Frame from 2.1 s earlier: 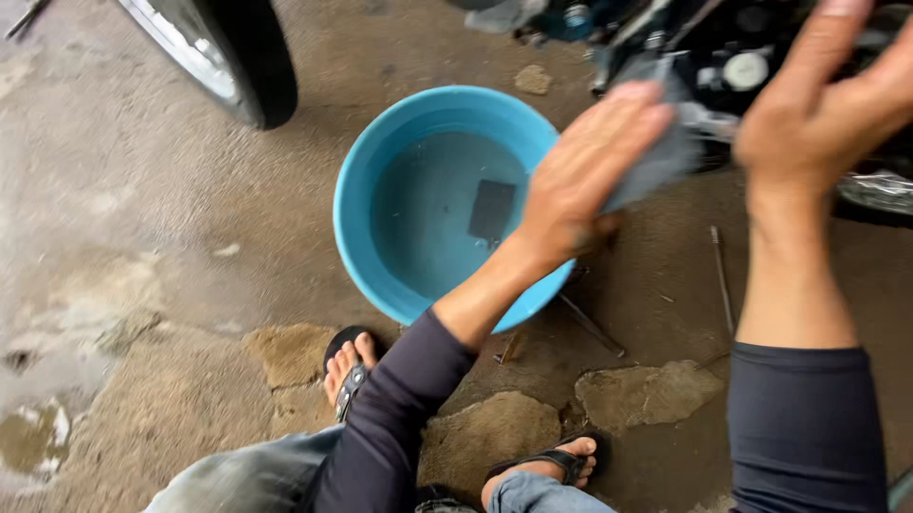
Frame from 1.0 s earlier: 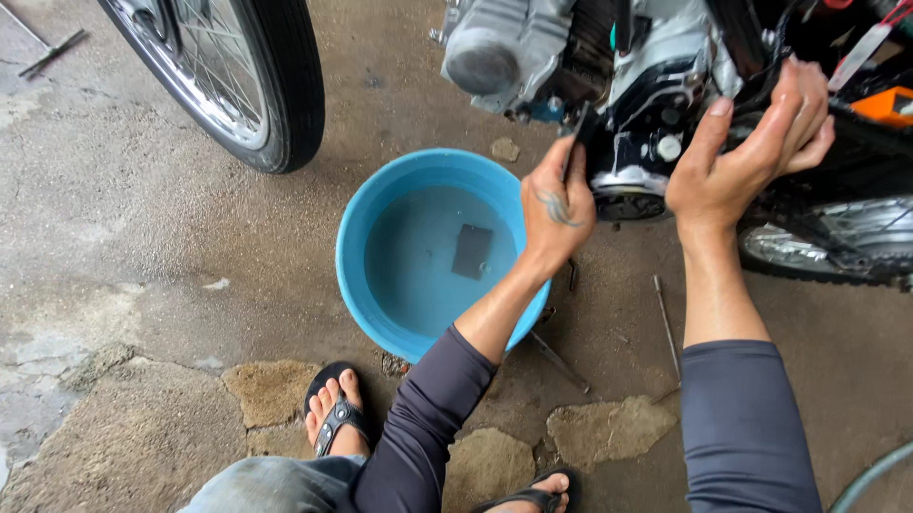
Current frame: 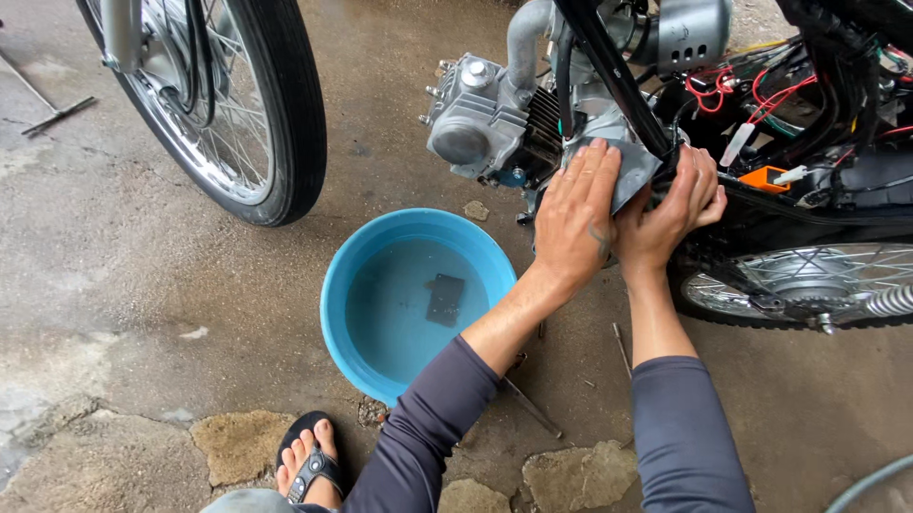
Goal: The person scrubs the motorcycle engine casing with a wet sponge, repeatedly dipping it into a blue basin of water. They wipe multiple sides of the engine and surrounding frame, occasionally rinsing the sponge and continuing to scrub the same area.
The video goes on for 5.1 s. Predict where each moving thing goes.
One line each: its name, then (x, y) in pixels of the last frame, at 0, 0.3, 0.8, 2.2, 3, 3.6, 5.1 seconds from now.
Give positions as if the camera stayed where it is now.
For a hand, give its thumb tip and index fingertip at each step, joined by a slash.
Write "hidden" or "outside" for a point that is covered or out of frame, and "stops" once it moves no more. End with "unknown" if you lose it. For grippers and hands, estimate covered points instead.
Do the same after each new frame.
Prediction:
gray abrasive scrubbing sheet: (625, 164) (670, 179) (549, 195) (538, 222) (563, 191) (564, 184) (579, 169)
left hand: (601, 199)/(614, 152) (677, 193)/(662, 133) (549, 203)/(563, 187) (541, 236)/(531, 208) (564, 206)/(563, 176) (573, 189)/(567, 204) (577, 181)/(568, 207)
right hand: (639, 185)/(679, 147) (667, 174)/(684, 151) (643, 174)/(680, 148) (636, 169)/(676, 146) (643, 172)/(681, 147) (650, 173)/(687, 149) (679, 185)/(709, 153)

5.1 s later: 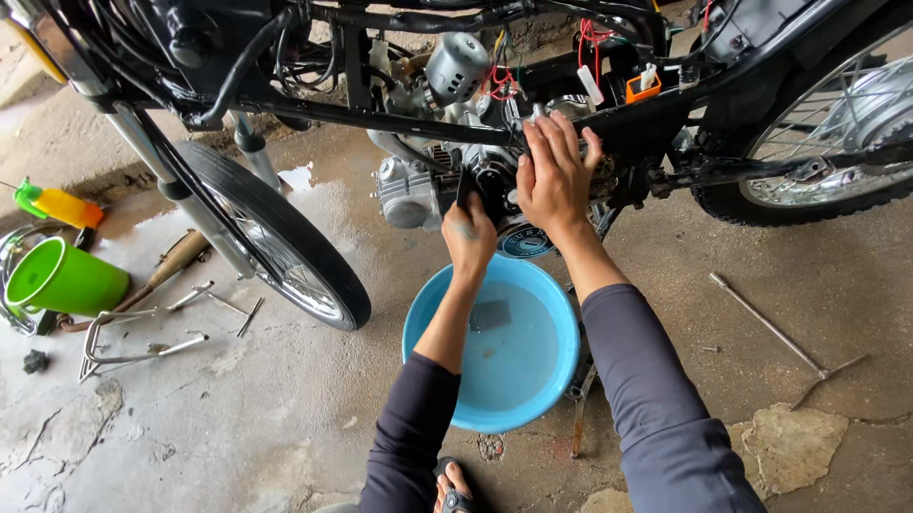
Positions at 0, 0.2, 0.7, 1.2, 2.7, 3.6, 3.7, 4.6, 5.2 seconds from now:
gray abrasive scrubbing sheet: (465, 185) (469, 173) (470, 181) (519, 224) (530, 251) (526, 246) (521, 252) (499, 207) (499, 242)
left hand: (466, 194)/(480, 213) (476, 180)/(474, 165) (480, 197)/(467, 173) (531, 243)/(525, 213) (539, 280)/(538, 250) (497, 252)/(543, 246) (510, 297)/(528, 255) (526, 229)/(519, 216) (498, 245)/(492, 237)

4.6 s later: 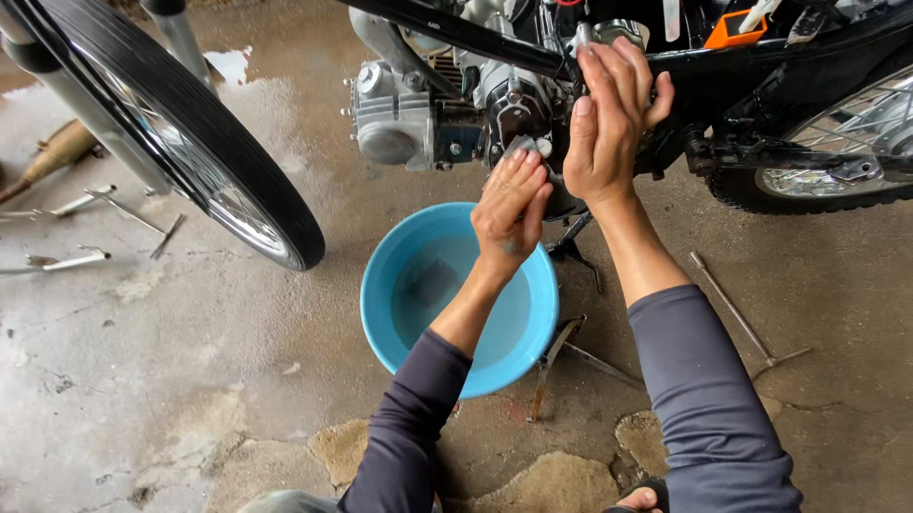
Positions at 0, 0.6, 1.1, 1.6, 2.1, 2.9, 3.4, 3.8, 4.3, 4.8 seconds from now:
gray abrasive scrubbing sheet: (519, 154) (507, 197) (517, 187) (520, 177) (510, 209) (519, 181) (523, 204) (474, 277) (473, 214) (487, 212)
left hand: (547, 187)/(544, 170) (504, 201)/(500, 189) (518, 191)/(522, 184) (529, 194)/(534, 175) (503, 207)/(496, 193) (527, 201)/(544, 180) (510, 203)/(497, 189) (469, 262)/(466, 265) (482, 216)/(462, 188) (484, 221)/(504, 243)
right hand: (581, 102)/(573, 53) (577, 98)/(574, 52) (579, 98)/(578, 50) (573, 98)/(575, 53) (575, 97)/(574, 53) (562, 100)/(576, 56) (551, 96)/(571, 51) (548, 106)/(591, 37) (536, 120)/(584, 48) (531, 131)/(581, 53)

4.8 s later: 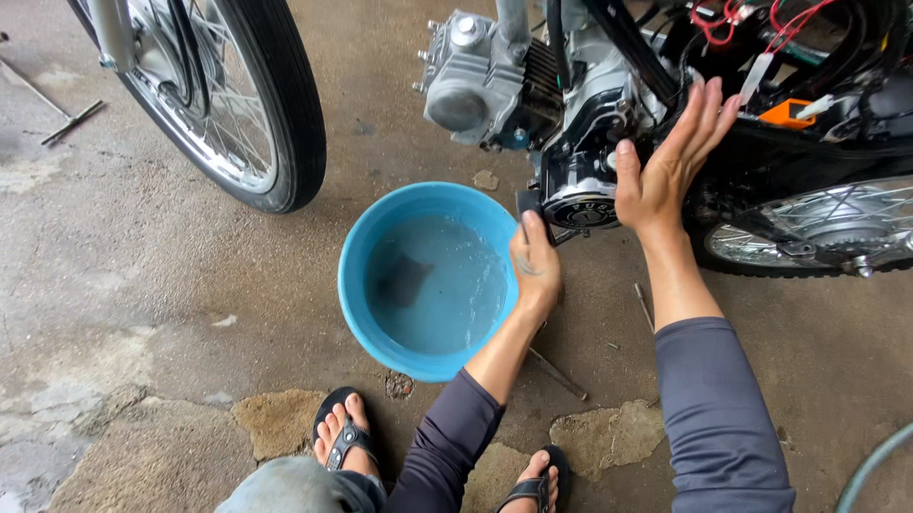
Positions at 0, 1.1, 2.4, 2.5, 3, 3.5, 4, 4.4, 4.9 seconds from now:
gray abrasive scrubbing sheet: (531, 208) (526, 185) (532, 173) (540, 175) (567, 173) (569, 160) (574, 160) (578, 160) (583, 160)
left hand: (527, 216)/(538, 242) (533, 197)/(552, 217) (530, 179)/(563, 175) (536, 193)/(558, 211) (585, 198)/(552, 153) (577, 183)/(578, 148) (576, 191)/(601, 158) (609, 179)/(617, 148) (592, 186)/(588, 150)
right hand: (625, 144)/(699, 88) (622, 136)/(698, 76) (631, 136)/(703, 76) (634, 131)/(704, 74) (628, 135)/(698, 76) (630, 132)/(699, 74) (633, 130)/(702, 73) (654, 134)/(729, 74) (637, 131)/(706, 72)

